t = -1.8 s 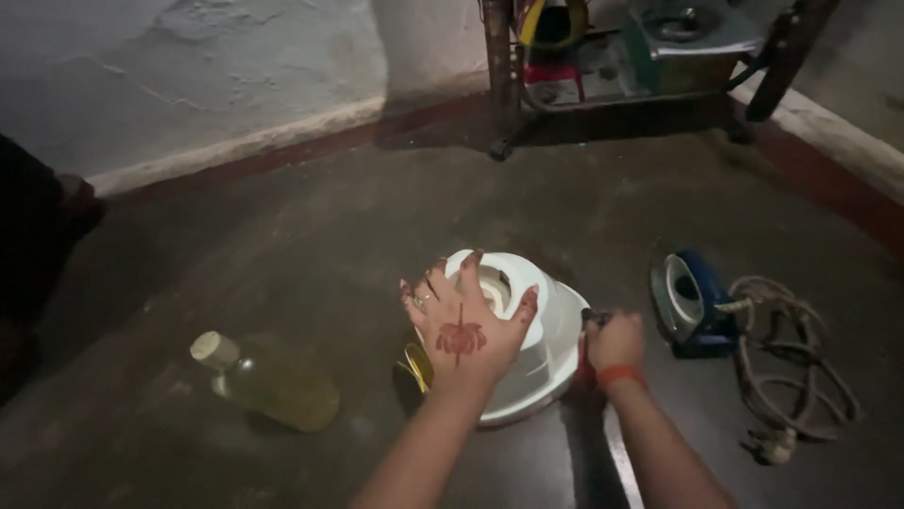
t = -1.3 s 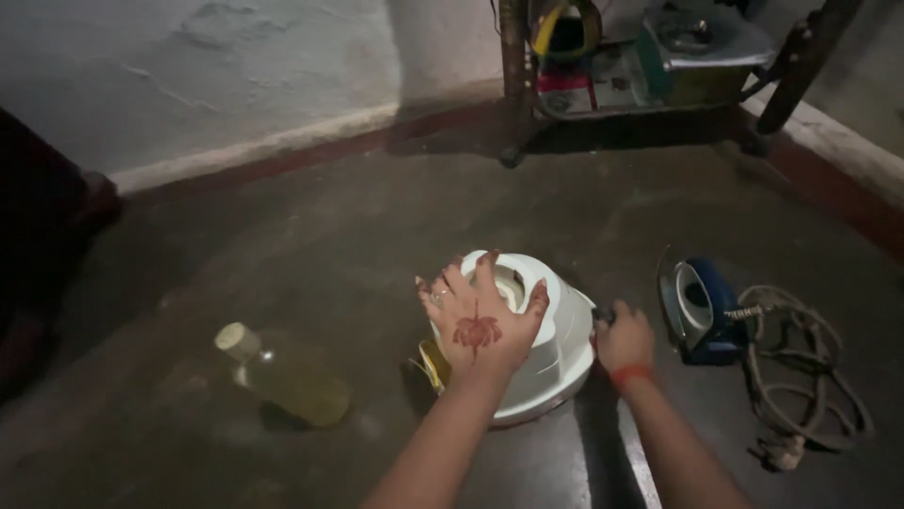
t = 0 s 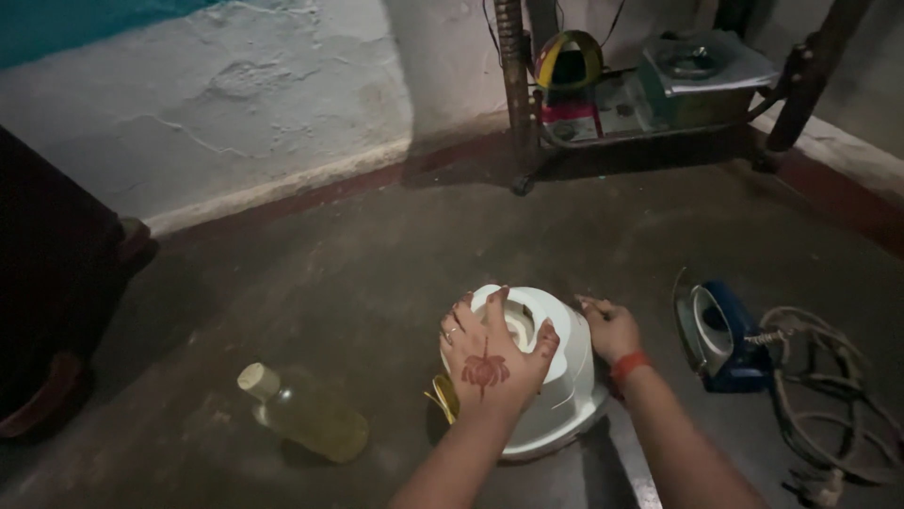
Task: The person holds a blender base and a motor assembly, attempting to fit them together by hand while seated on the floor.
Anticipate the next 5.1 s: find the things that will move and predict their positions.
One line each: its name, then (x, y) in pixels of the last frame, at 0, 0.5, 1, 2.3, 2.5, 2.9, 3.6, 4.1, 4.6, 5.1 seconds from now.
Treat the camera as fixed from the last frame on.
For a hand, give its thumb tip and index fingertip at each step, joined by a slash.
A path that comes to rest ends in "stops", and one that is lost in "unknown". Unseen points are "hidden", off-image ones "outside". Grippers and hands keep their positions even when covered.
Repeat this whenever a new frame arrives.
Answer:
white blender base: (534, 373) (535, 377) (533, 396) (516, 405) (522, 401) (528, 390) (515, 381) (509, 376) (499, 375) (500, 379)
dark patterned cloth: (593, 305) (635, 354) (607, 453) (637, 424) (634, 455) (630, 404) (631, 438) (615, 432) (619, 385) (625, 419)
left hand: (548, 328)/(501, 290) (555, 338)/(505, 292) (526, 349)/(514, 305) (513, 329)/(491, 301) (545, 345)/(458, 295) (536, 349)/(476, 296) (523, 347)/(486, 287) (518, 294)/(462, 273) (518, 296)/(474, 265) (521, 299)/(475, 268)
right hand: (588, 304)/(581, 297) (618, 360)/(614, 345) (619, 437)/(617, 424) (632, 431)/(627, 413) (645, 427)/(646, 422) (623, 421)/(616, 395) (629, 445)/(613, 424) (615, 437)/(615, 406) (614, 392)/(614, 373) (617, 408)/(618, 389)

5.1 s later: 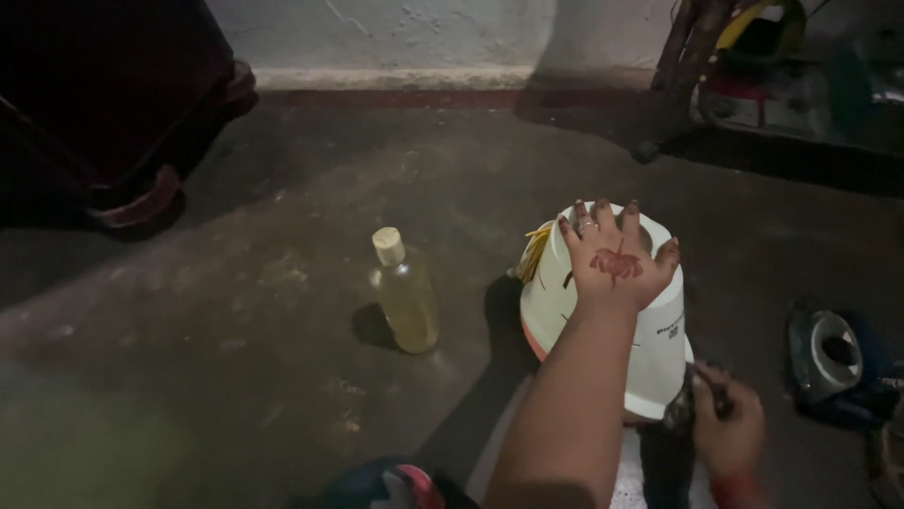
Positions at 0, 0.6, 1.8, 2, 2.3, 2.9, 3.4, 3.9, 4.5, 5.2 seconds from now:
white blender base: (613, 314) (614, 304) (613, 300) (614, 304) (617, 297) (611, 294) (612, 292) (617, 289) (620, 301) (625, 302)
dark patterned cloth: (701, 396) (704, 343) (704, 368) (713, 395) (702, 322) (708, 355) (709, 345) (690, 300) (708, 366) (702, 337)
left hand: (672, 244)/(627, 200) (670, 238)/(632, 206) (666, 236)/(642, 202) (663, 234)/(642, 201) (664, 233)/(645, 202) (661, 229)/(643, 203) (666, 227)/(645, 201) stops
right hand: (696, 384)/(703, 368) (696, 348)/(702, 333) (694, 369)/(695, 353) (702, 397)/(704, 382) (685, 315)/(688, 307) (694, 356)/(692, 342) (696, 345)/(699, 335) (678, 306)/(670, 289) (697, 366)/(696, 350) (694, 344)/(697, 330)

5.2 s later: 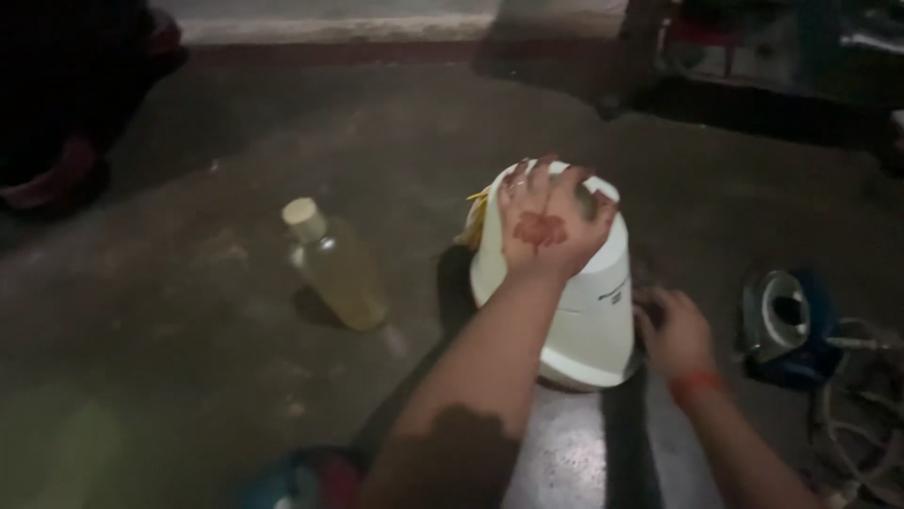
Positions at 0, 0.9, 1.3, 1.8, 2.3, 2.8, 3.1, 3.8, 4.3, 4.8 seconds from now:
white blender base: (559, 277) (556, 268) (558, 273) (558, 270) (557, 269) (555, 268) (558, 272) (554, 280) (539, 298) (518, 292)
dark patterned cloth: (647, 305) (659, 292) (664, 352) (659, 305) (653, 378) (651, 269) (658, 320) (665, 383) (686, 369) (675, 360)
left hand: (603, 199)/(584, 170) (611, 187)/(592, 167) (612, 187)/(591, 167) (612, 188)/(593, 166) (610, 188)/(591, 166) (608, 187)/(588, 166) (605, 197)/(588, 169) (626, 289)/(585, 205) (561, 230)/(551, 229) (530, 225)/(453, 231)
right hand: (638, 313)/(642, 299) (651, 297)/(655, 280) (656, 344)/(657, 328) (649, 311)/(654, 290) (642, 369)/(647, 353) (632, 271)/(639, 243) (650, 322)/(659, 306) (660, 371)/(667, 352) (682, 366)/(691, 344) (672, 353)/(681, 333)

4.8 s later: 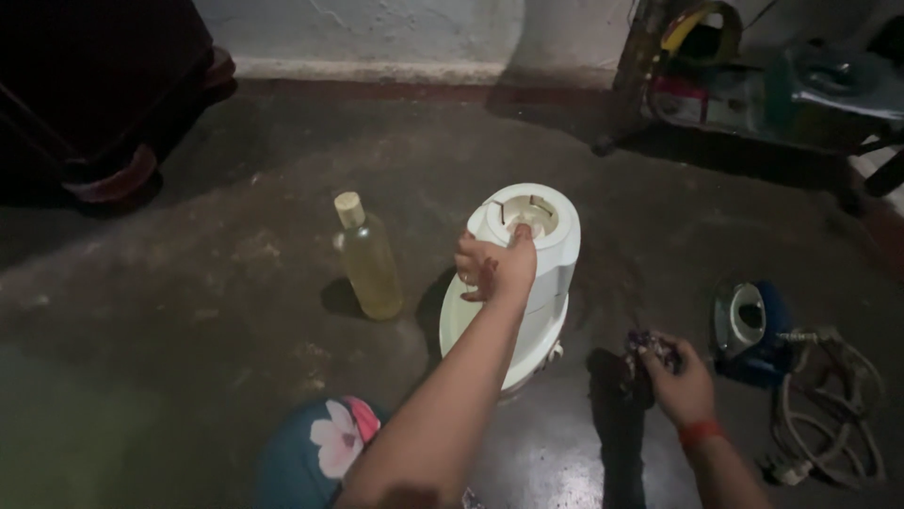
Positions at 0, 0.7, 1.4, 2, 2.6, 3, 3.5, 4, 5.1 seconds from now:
white blender base: (514, 286) (610, 288) (606, 274) (609, 273) (602, 271) (605, 273) (603, 271) stops
dark patterned cloth: (650, 359) (658, 367) (681, 333) (635, 358) (624, 353) (614, 347) (575, 356) (618, 344) (663, 346)
left hand: (526, 230)/(463, 234) (621, 232)/(610, 195) (569, 278)/(543, 247) (605, 283)/(625, 223) (608, 287)/(617, 224) (610, 290)/(617, 223) (633, 282)/(613, 220) (669, 279)/(625, 206) (670, 261)/(638, 206)
right hand: (647, 352)/(655, 337) (662, 351)/(686, 326) (675, 331)/(714, 324) (646, 343)/(665, 343) (647, 332)/(651, 330) (616, 335)/(638, 343) (564, 347)/(580, 336) (604, 344)/(621, 347) (669, 335)/(697, 334)

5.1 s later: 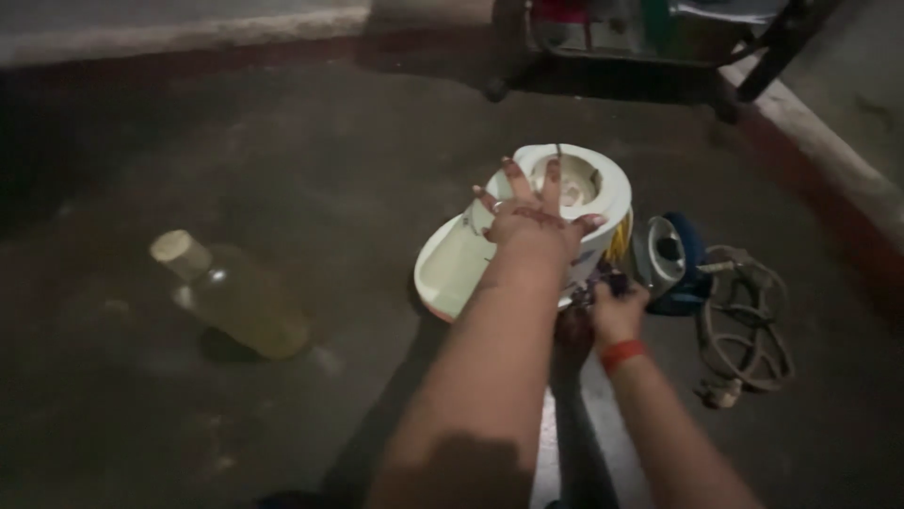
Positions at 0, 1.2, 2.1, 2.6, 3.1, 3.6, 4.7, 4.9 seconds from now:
dark patterned cloth: (596, 294) (567, 314) (531, 316) (578, 305) (551, 328) (510, 344) (819, 317) (801, 322)
left hand: (599, 221)/(553, 160) (591, 216)/(549, 165) (582, 217)/(540, 168) (583, 222)/(560, 168) (585, 222)/(561, 170) (583, 224)/(558, 165) (733, 311)/(728, 264) (747, 305)/(737, 254)
right hand: (600, 283)/(625, 275) (555, 313)/(560, 316) (529, 314)/(551, 314) (588, 281)/(594, 271) (557, 318)/(564, 305) (517, 337)/(503, 331) (863, 304)/(843, 293) (855, 316)/(846, 303)

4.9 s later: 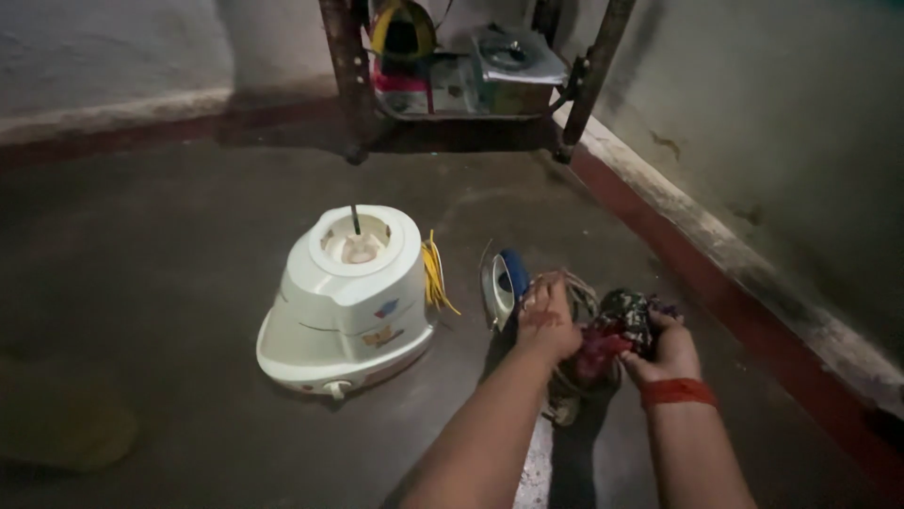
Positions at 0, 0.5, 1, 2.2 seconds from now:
dark patterned cloth: (621, 325) (629, 331) (553, 324) (382, 314)
blue clothes iron with cord: (511, 294) (501, 306) (465, 358) (399, 411)
left hand: (572, 319)/(557, 277) (508, 325)/(514, 317) (436, 376)/(450, 382) (347, 263)/(322, 331)
right hand: (654, 313)/(650, 303) (650, 312)/(640, 303) (559, 314)/(567, 305) (358, 246)/(388, 260)

